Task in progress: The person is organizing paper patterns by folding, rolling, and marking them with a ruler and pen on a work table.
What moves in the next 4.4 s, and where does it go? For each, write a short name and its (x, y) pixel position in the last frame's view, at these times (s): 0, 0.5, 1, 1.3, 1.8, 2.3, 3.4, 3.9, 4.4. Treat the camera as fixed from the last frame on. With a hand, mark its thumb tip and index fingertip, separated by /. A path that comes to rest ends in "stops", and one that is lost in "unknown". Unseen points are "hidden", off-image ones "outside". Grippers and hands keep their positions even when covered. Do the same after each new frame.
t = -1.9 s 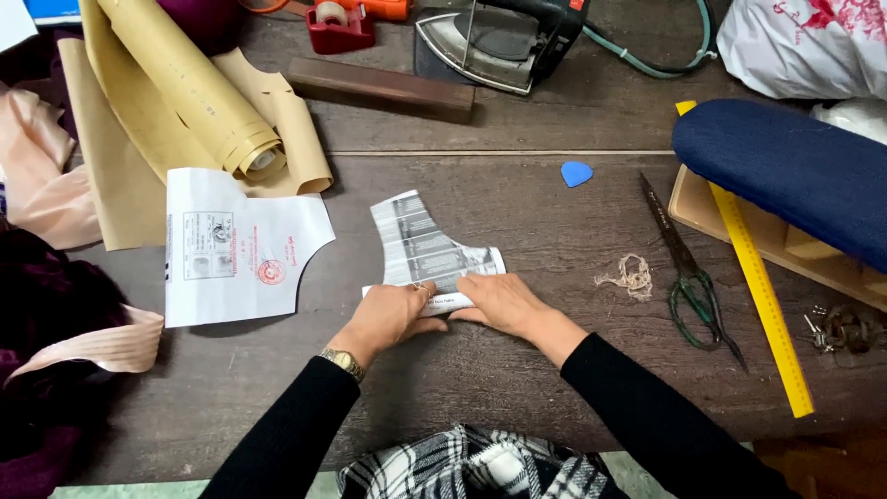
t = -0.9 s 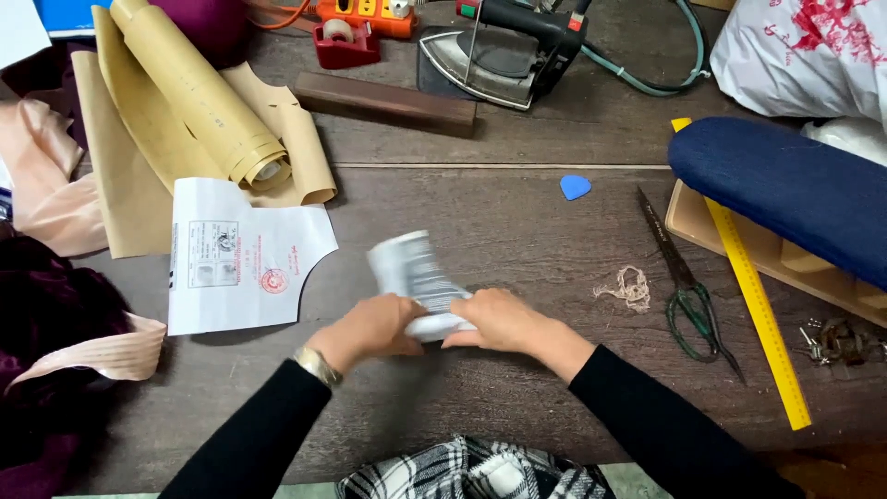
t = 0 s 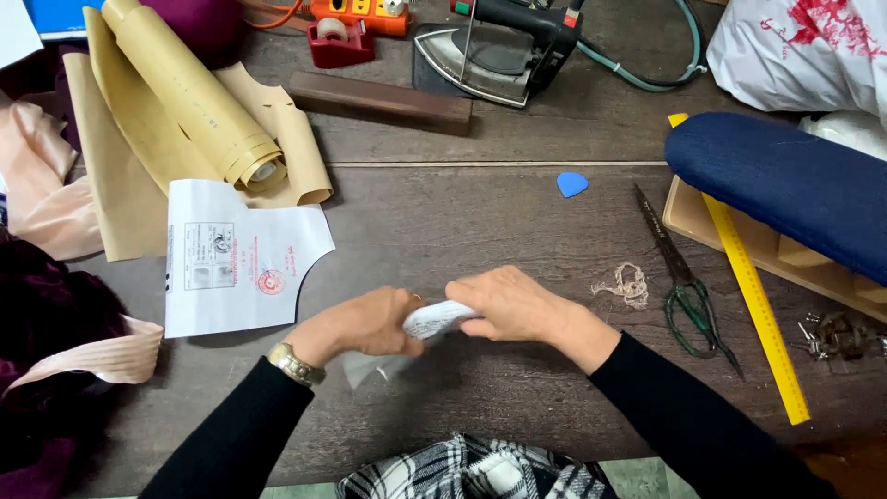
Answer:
paper pattern with black-and-white print: (430, 323) (434, 363) (446, 359) (444, 361) (444, 359) (452, 360) (444, 347) (435, 340) (439, 321)
left hand: (431, 353)/(422, 331) (443, 339)/(405, 339) (443, 335)/(408, 334) (445, 335)/(415, 335) (436, 336)/(400, 346) (446, 355)/(426, 313) (442, 352)/(420, 327) (448, 352)/(412, 327) (442, 341)/(419, 317)
right hand: (462, 326)/(457, 307) (458, 334)/(461, 307) (459, 336)/(481, 331) (457, 338)/(475, 318) (454, 340)/(463, 319) (455, 330)/(483, 325) (450, 324)/(490, 323) (443, 322)/(472, 311) (445, 308)/(476, 319)

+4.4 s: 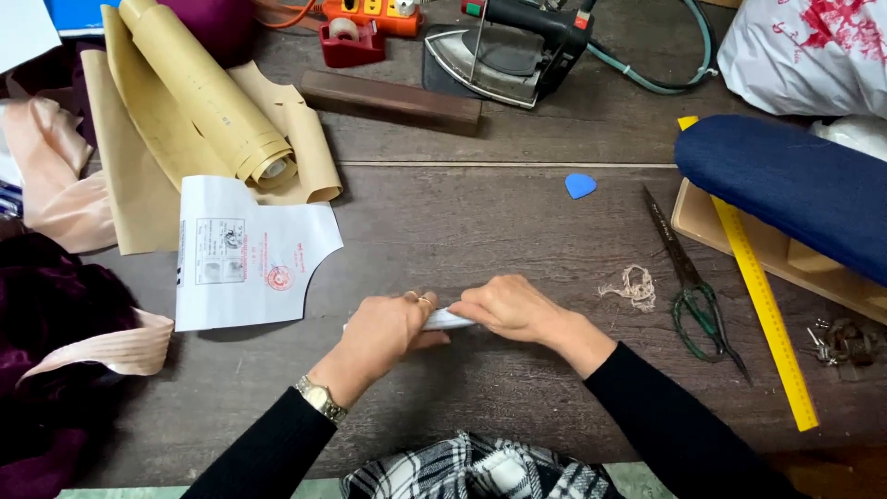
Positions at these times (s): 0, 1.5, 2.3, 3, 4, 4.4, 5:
paper pattern with black-and-white print: (445, 320) (440, 331) (445, 331) (444, 336) (395, 274) (402, 276) (424, 274)
left hand: (447, 340)/(426, 316) (450, 354)/(427, 319) (454, 352)/(435, 332) (461, 363)/(442, 326) (411, 292)/(405, 286) (409, 299)/(397, 270) (436, 323)/(401, 265)
right hand: (452, 307)/(482, 318) (450, 304)/(482, 311) (447, 305)/(475, 316) (445, 311)/(480, 324) (476, 265)/(472, 268) (426, 320)/(425, 296) (449, 293)/(447, 316)

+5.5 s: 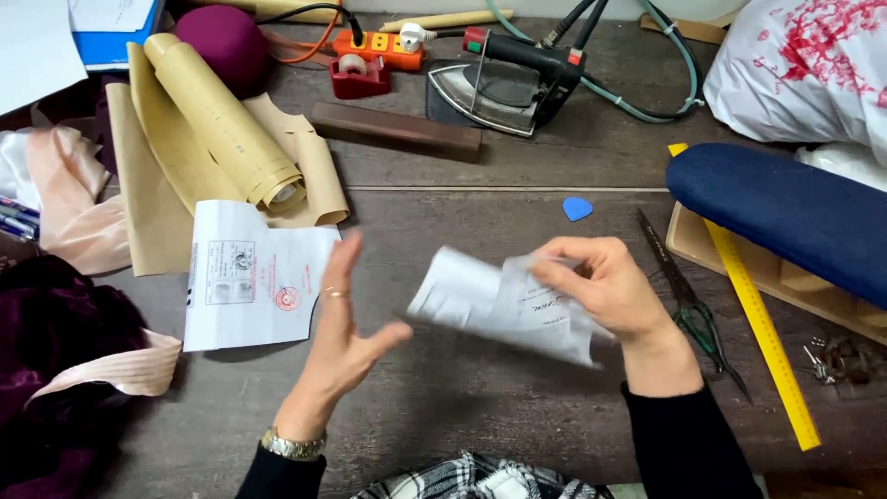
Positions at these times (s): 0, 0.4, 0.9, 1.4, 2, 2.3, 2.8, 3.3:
paper pattern with black-and-white print: (506, 308) (502, 330) (420, 266) (431, 314) (441, 299) (452, 303) (434, 298) (436, 309)
left hand: (417, 331)/(358, 235) (416, 403)/(417, 369) (351, 348)/(333, 275) (375, 410)/(369, 353) (366, 386)/(370, 373) (506, 371)/(537, 338) (418, 350)/(422, 285) (403, 379)/(415, 341)
right hand: (529, 265)/(522, 272) (557, 215)/(554, 222) (559, 273)/(543, 270) (541, 307)/(524, 309) (539, 305)/(522, 306) (536, 308)/(521, 312) (543, 306)/(532, 302) (553, 278)/(529, 278)

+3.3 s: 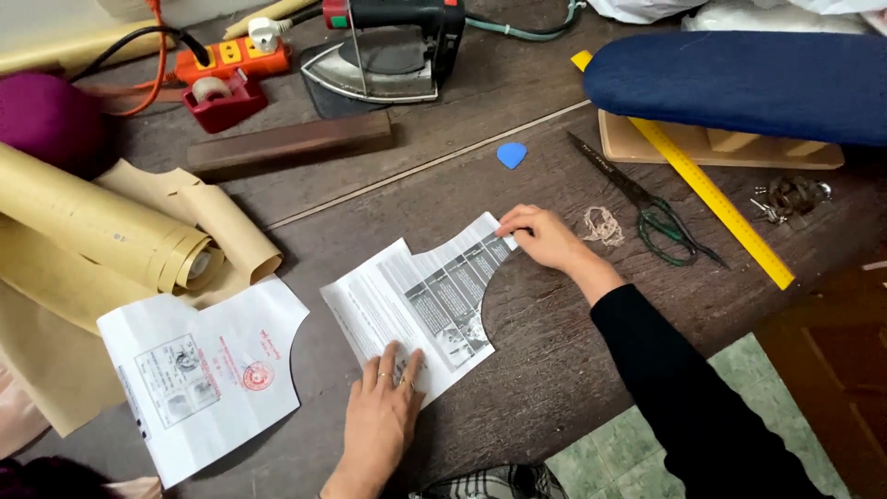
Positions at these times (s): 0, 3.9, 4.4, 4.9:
paper pattern with black-and-white print: (419, 308) (379, 284) stops
blue ballpoint pen: hidden hidden outside (424, 291)
left hand: (419, 393)/(414, 351) outside outside (422, 320)/(404, 301)

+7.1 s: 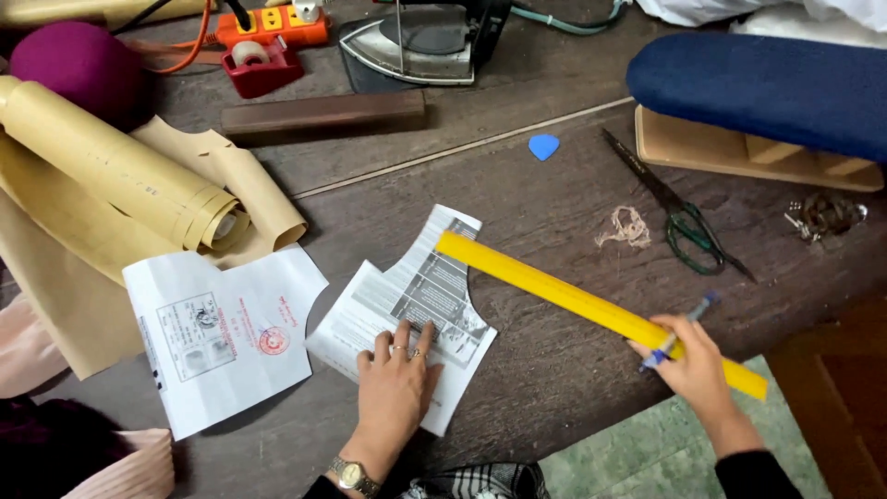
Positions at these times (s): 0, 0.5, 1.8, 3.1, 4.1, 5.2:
yellow ruler: (600, 312) (592, 286) (585, 278) (571, 280) (565, 277) (562, 275)
blue ballpoint pen: (678, 334) (660, 296) (667, 302) (588, 280) (592, 282) (428, 201)
left hand: (435, 364)/(427, 322) (431, 320)/(433, 263) (444, 277)/(443, 241) (442, 302)/(443, 259) (448, 305)/(445, 257) (452, 299)/(445, 254)
right hand: (638, 351)/(651, 324) (625, 318)/(635, 291) (620, 309)/(640, 288) (548, 297)/(560, 273) (553, 299)/(566, 275) (413, 214)/(419, 219)

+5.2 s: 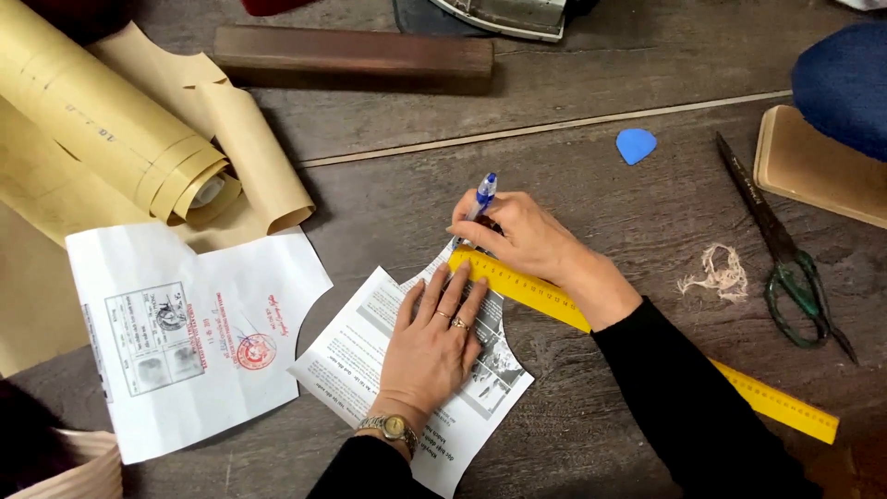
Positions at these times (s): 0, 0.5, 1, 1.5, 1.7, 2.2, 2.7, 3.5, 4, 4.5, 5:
blue ballpoint pen: (477, 209) (466, 215) (491, 208) (580, 314) (588, 304) (599, 303) (599, 299) (603, 273) (490, 197) (482, 197) (516, 200)
left hand: (483, 335)/(485, 279) (470, 332)/(486, 278) (470, 333)/(485, 280) (480, 337)/(484, 277) (478, 338)/(485, 276) (487, 322)/(493, 265) stops
right hand: (455, 226)/(460, 230) (442, 229)/(446, 233) (466, 220)/(462, 225) (541, 325)/(550, 291) (552, 308)/(561, 281) (557, 303)/(570, 278) (556, 303)/(569, 278) (578, 262)/(572, 236) (467, 209)/(466, 216) (453, 213)/(461, 222) (484, 206)/(481, 215)

